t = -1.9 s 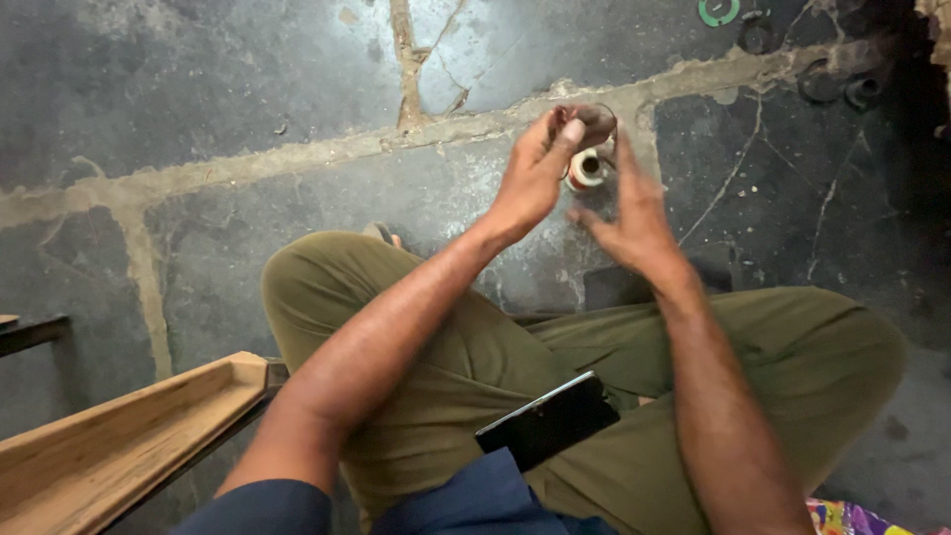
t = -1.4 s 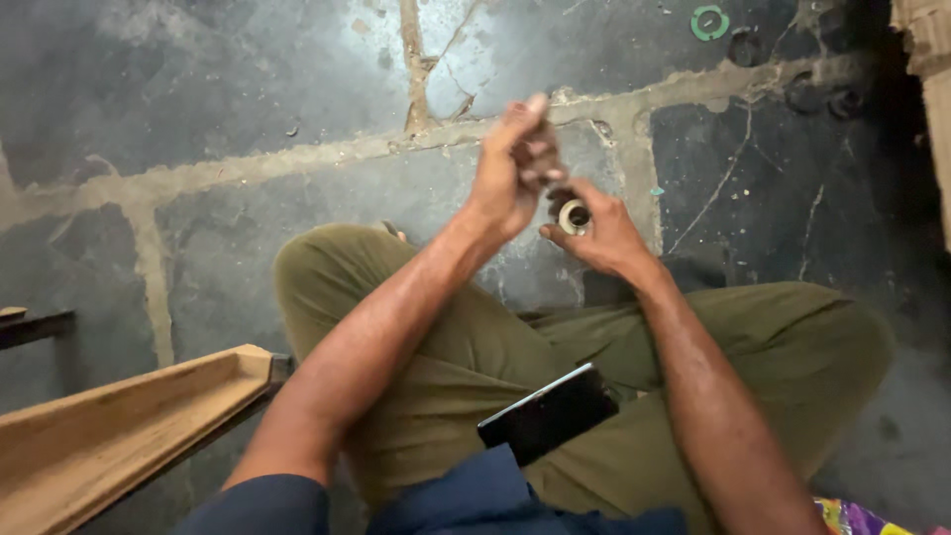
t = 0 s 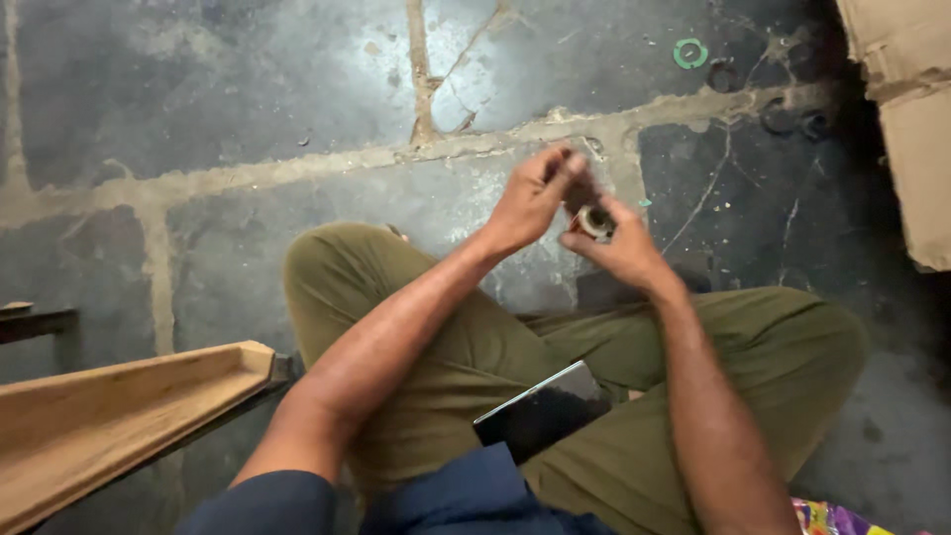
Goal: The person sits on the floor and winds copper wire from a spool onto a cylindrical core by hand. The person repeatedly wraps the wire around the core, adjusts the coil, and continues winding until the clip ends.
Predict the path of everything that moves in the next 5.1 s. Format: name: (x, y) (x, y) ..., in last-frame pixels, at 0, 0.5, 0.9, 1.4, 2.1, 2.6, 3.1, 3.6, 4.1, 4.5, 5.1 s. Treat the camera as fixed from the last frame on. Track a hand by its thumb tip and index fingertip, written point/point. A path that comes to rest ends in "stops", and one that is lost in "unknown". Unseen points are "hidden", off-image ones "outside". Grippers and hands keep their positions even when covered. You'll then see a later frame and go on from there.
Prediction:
white spool of copper wire: (594, 221) (567, 213) (559, 224) (505, 209) (539, 241) (612, 200) (675, 214) (725, 193) (614, 199) (681, 177) (687, 217)
bundle of coiled copper wire: (571, 174) (496, 120) (477, 115) (482, 117) (489, 120) (533, 135) (576, 150) (540, 137) (502, 122) (594, 168) (597, 164)
left hand: (580, 162)/(582, 171) (508, 100)/(515, 128) (491, 96)/(503, 123) (461, 74)/(482, 97) (473, 87)/(496, 107) (462, 80)/(484, 105) (580, 155)/(576, 154) (616, 179)/(623, 180) (495, 93)/(521, 105) (616, 223)/(603, 174) (614, 170)/(614, 169)
right hand: (571, 229)/(575, 203) (559, 228)/(570, 189) (556, 245)/(560, 195) (529, 284)/(531, 212) (530, 253)/(524, 220) (594, 199)/(601, 201) (729, 192)/(670, 200) (756, 167)/(711, 191) (639, 176)/(605, 198) (714, 168)/(670, 186) (702, 181)/(661, 204)

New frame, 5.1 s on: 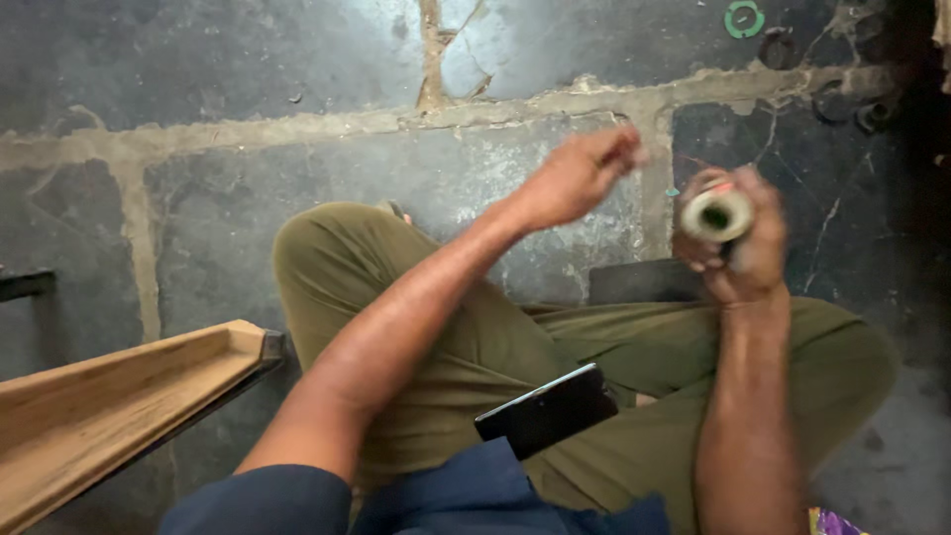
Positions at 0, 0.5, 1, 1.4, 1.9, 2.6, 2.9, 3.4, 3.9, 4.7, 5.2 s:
white spool of copper wire: (718, 213) (623, 191) (688, 167) (564, 245) (812, 177) (602, 250) (600, 195) (701, 197) (729, 179) (769, 198) (571, 242)
bundle of coiled copper wire: (624, 146) (550, 110) (475, 74) (414, 45) (616, 159) (534, 86) (508, 99) (613, 172) (626, 201) (636, 188) (565, 122)
left hand: (643, 154)/(641, 151) (567, 92)/(575, 134) (601, 98)/(584, 140) (427, 17)/(448, 55) (636, 204)/(613, 168) (563, 74)/(578, 102) (496, 54)/(524, 100) (629, 199)/(604, 187) (627, 219)/(625, 207) (639, 188)/(624, 182) (598, 124)/(603, 130)
right hand: (740, 175)/(690, 195) (648, 174)/(618, 208) (735, 166)/(684, 162) (573, 234)/(570, 231) (866, 174)/(778, 176) (620, 231)/(589, 215) (614, 177)/(588, 197) (754, 165)/(689, 191) (781, 156)/(721, 195) (818, 165)/(737, 186) (570, 220)/(564, 242)

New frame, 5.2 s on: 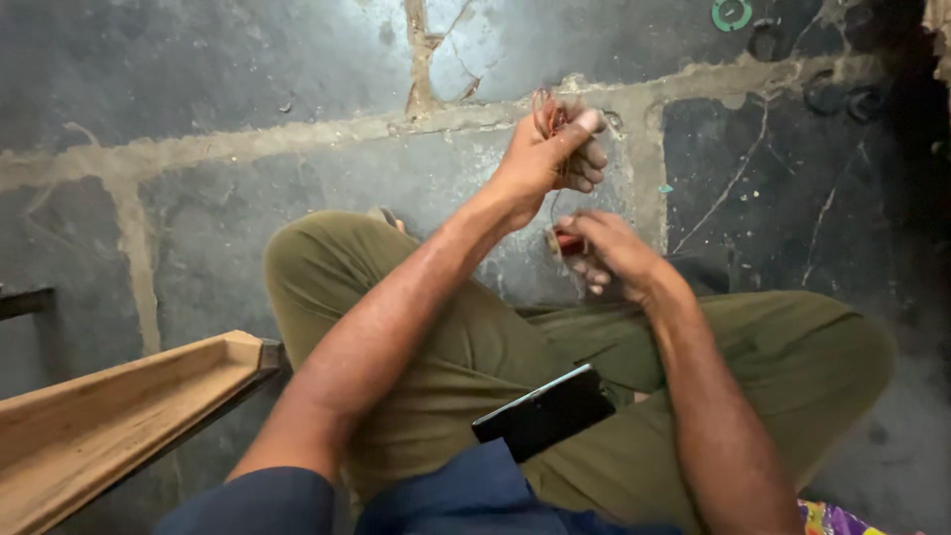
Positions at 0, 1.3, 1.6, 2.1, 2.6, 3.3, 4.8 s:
white spool of copper wire: (566, 242) (599, 201) (591, 202) (585, 204) (601, 190) (648, 191) (621, 185)
bundle of coiled copper wire: (554, 122) (535, 81) (523, 76) (509, 77) (500, 79) hidden hidden
left hand: (587, 123)/(593, 129) (562, 80)/(582, 84) (546, 61)/(548, 104) (550, 59)/(555, 72) (466, 37)/(503, 84) (475, 27)/(494, 62) unknown
right hand: (564, 220)/(559, 242) (619, 180)/(587, 202) (611, 180)/(578, 203) (604, 182)/(574, 207) (637, 171)/(586, 189) (647, 181)/(640, 198) (645, 160)/(626, 176)

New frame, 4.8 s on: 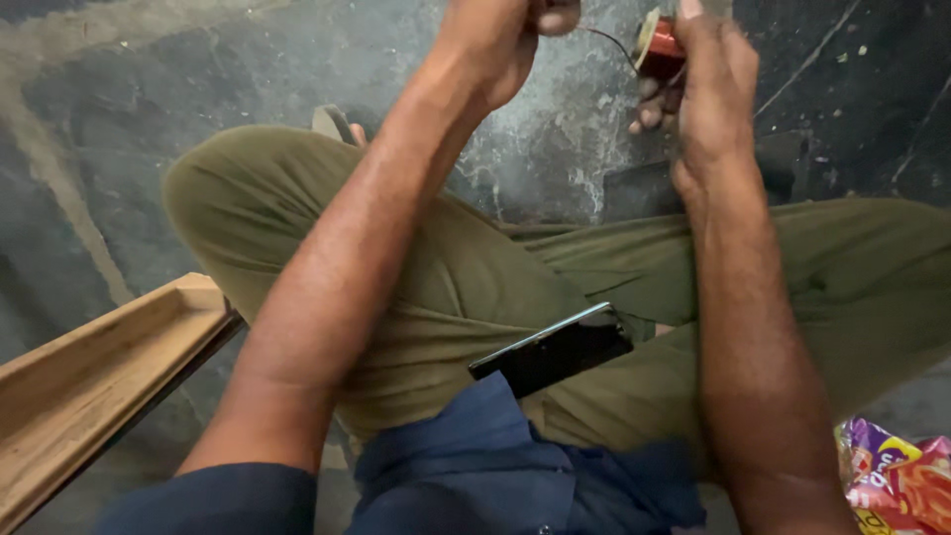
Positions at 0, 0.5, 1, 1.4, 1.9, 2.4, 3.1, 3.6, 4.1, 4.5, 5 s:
white spool of copper wire: (660, 46) (773, 14) (883, 9) (861, 16) (573, 113) (628, 77) (591, 90) (641, 67) (599, 152) (924, 10) (558, 129)
bundle of coiled copper wire: hidden hidden (650, 16) (663, 99) (535, 18) (602, 3) (613, 10) (637, 26) (663, 45) (687, 63) hidden
right hand: (700, 4)/(668, 30) outside outside/(858, 34) outside/(841, 36) (585, 73)/(577, 99) (655, 23)/(610, 72) (618, 42)/(593, 70) (674, 29)/(616, 78) (582, 169)/(587, 134) outside/(919, 5) (566, 87)/(556, 114)

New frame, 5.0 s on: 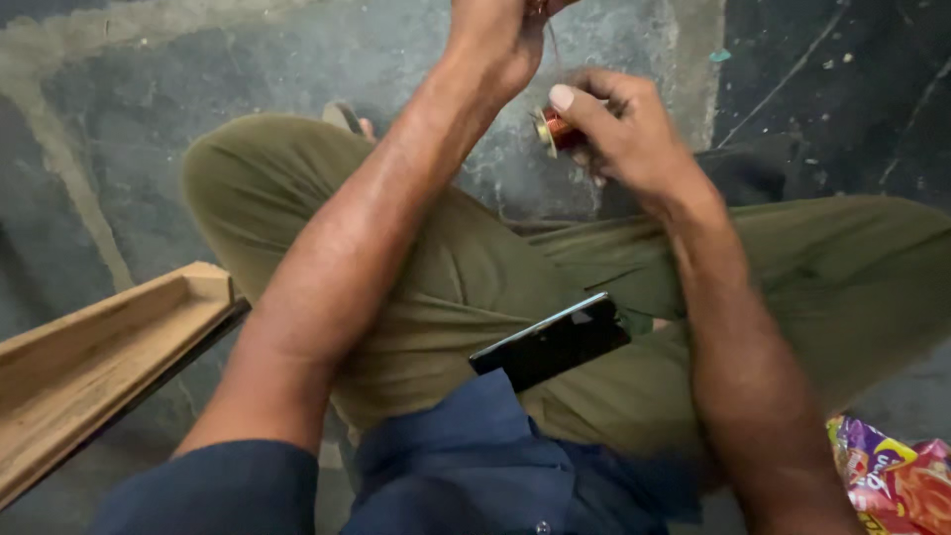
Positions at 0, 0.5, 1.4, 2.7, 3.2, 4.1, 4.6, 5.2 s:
white spool of copper wire: (559, 128) (750, 18) (725, 55) (600, 147) (631, 167) (631, 167) (631, 167) (660, 115)
bundle of coiled copper wire: hidden hidden hidden hidden outside (675, 36) (650, 36) outside
right hand: (566, 87)/(557, 115) outside/(734, 22) (796, 4)/(708, 17) (603, 128)/(631, 45) (588, 106)/(586, 91) (669, 63)/outside (673, 89)/outside outside/(784, 4)

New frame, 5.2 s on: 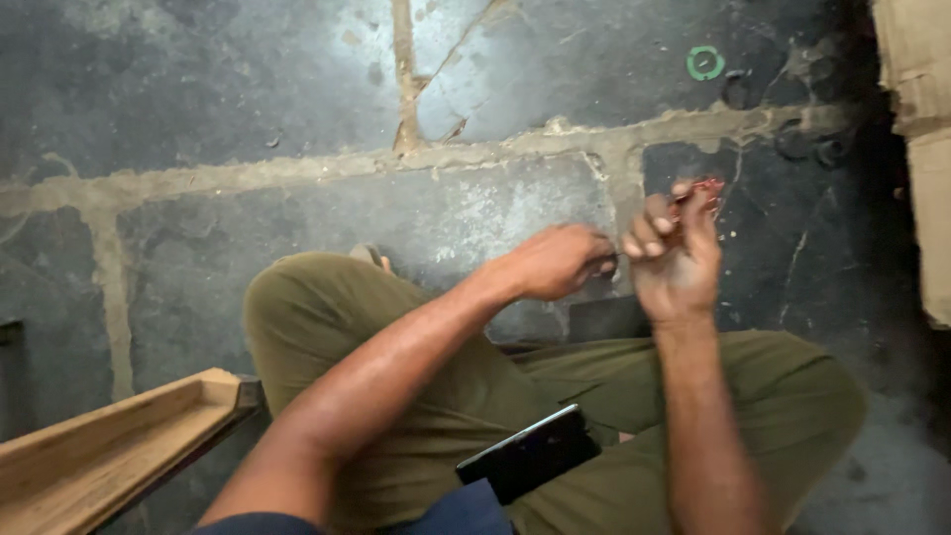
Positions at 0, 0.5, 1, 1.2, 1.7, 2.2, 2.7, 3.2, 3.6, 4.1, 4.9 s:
white spool of copper wire: (606, 266) (598, 258) (590, 251) (588, 231) (608, 242) (608, 202) (580, 206) (564, 184) (617, 231) (610, 216) (505, 142)
bundle of coiled copper wire: (698, 198) (639, 206) (630, 253) (638, 246) (756, 204) (748, 191) (611, 231) (675, 207) (688, 223) (718, 204) (690, 210)
left hand: (613, 267)/(605, 263) (575, 229)/(600, 195) (576, 240)/(600, 223) (607, 243)/(608, 215) (612, 269)/(595, 245) (618, 212)/(604, 194) (595, 171)/(582, 201) (589, 155)/(572, 184) (626, 222)/(608, 223) (618, 207)/(605, 203) (519, 133)/(509, 140)
right hand: (707, 199)/(682, 200) (582, 248)/(643, 208) (610, 259)/(605, 264) (614, 249)/(610, 263) (755, 189)/(734, 193) (714, 177)/(755, 171) (582, 239)/(611, 240) (655, 203)/(638, 222) (728, 198)/(697, 201) (762, 183)/(717, 195) (650, 207)/(671, 214)

